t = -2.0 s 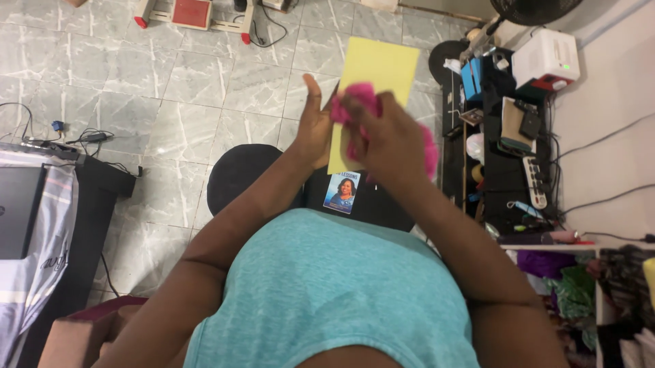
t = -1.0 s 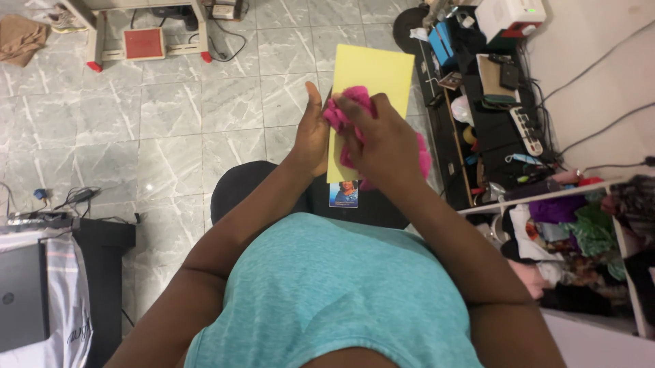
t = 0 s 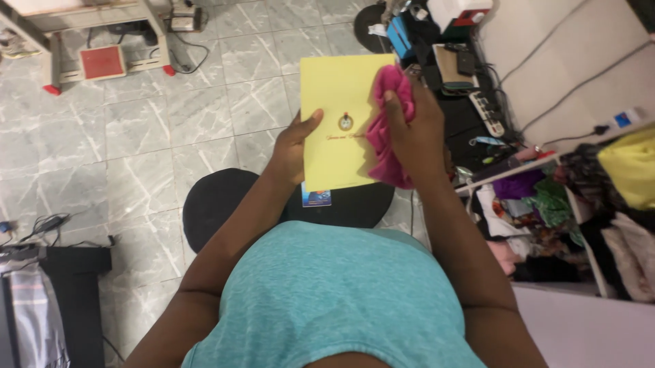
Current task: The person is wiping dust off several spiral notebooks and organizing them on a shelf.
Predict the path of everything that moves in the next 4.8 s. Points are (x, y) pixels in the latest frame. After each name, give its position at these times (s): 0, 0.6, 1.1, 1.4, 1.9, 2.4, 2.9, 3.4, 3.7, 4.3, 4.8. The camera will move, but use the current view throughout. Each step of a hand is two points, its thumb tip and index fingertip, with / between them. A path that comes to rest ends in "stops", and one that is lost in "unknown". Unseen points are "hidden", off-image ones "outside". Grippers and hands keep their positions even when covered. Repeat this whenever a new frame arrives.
yellow book: (348, 121) (378, 130) (347, 91) (353, 113) (351, 148) (346, 139) (341, 129) (346, 135) stops
pink cloth: (389, 128) (423, 137) (358, 146) (369, 128) (364, 139) (349, 150) (350, 139) (353, 139) (347, 144) (350, 150) (356, 155)
left hand: (319, 113)/(337, 98) (361, 127)/(368, 110) (306, 82)/(345, 81) (292, 86)/(351, 84) (334, 160)/(347, 106) (332, 154)/(340, 108) (329, 146)/(333, 99) (333, 160)/(342, 103) (331, 155)/(339, 104) (329, 157)/(342, 102) (333, 160)/(348, 107)
right hand: (388, 95)/(397, 74) (423, 104)/(426, 102) (320, 146)/(317, 115) (333, 116)/(334, 103) (339, 119)/(341, 104) (333, 133)/(326, 117) (329, 128)/(322, 114) (330, 129)/(330, 113) (325, 133)/(324, 117) (330, 136)/(326, 119) (335, 139)/(333, 122)

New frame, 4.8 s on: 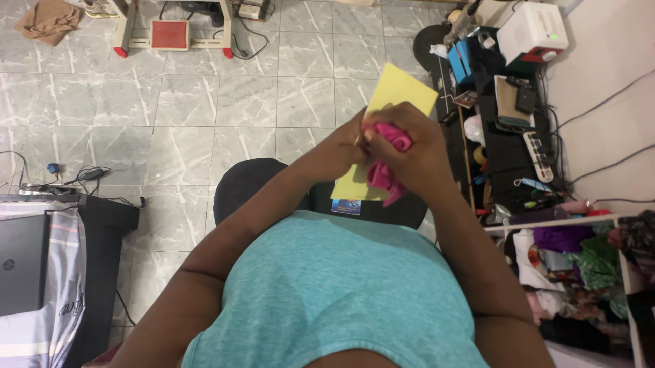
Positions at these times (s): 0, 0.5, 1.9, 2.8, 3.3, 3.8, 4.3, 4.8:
yellow book: (382, 133) (378, 110) (409, 126) (403, 129) (403, 125) (364, 115) (368, 137) (380, 149)
pink cloth: (388, 155) (389, 158) (431, 215) (424, 212) (426, 210) (377, 157) (383, 122) (405, 96)
left hand: (361, 158)/(388, 107) (362, 115)/(379, 103) (337, 99)/(377, 102) (351, 108)/(371, 118) (340, 100)/(363, 107) (348, 116)/(377, 116) (352, 131)/(373, 126) (357, 134)/(377, 126)
right hand: (371, 135)/(372, 119) (375, 128)/(392, 91) (476, 164)/(440, 134) (450, 165)/(419, 143) (441, 158)/(415, 131) (357, 161)/(387, 106) (358, 136)/(389, 95) (409, 84)/(423, 60)

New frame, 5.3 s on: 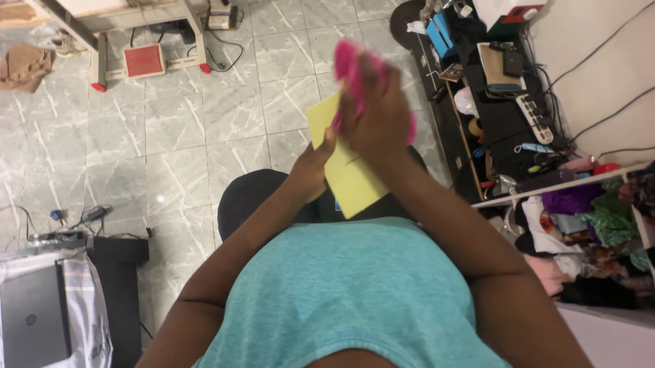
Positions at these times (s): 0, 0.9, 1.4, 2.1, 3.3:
yellow book: (355, 151) (403, 166) (501, 175) outside hidden
pink cloth: (363, 84) (452, 171) (470, 271) (620, 338) hidden
left hand: (330, 132)/(354, 130) (388, 146)/(395, 141) (488, 154)/(499, 136) outside unknown
right hand: (346, 89)/(362, 53) (442, 148)/(451, 128) (488, 240)/(480, 249) outside unknown

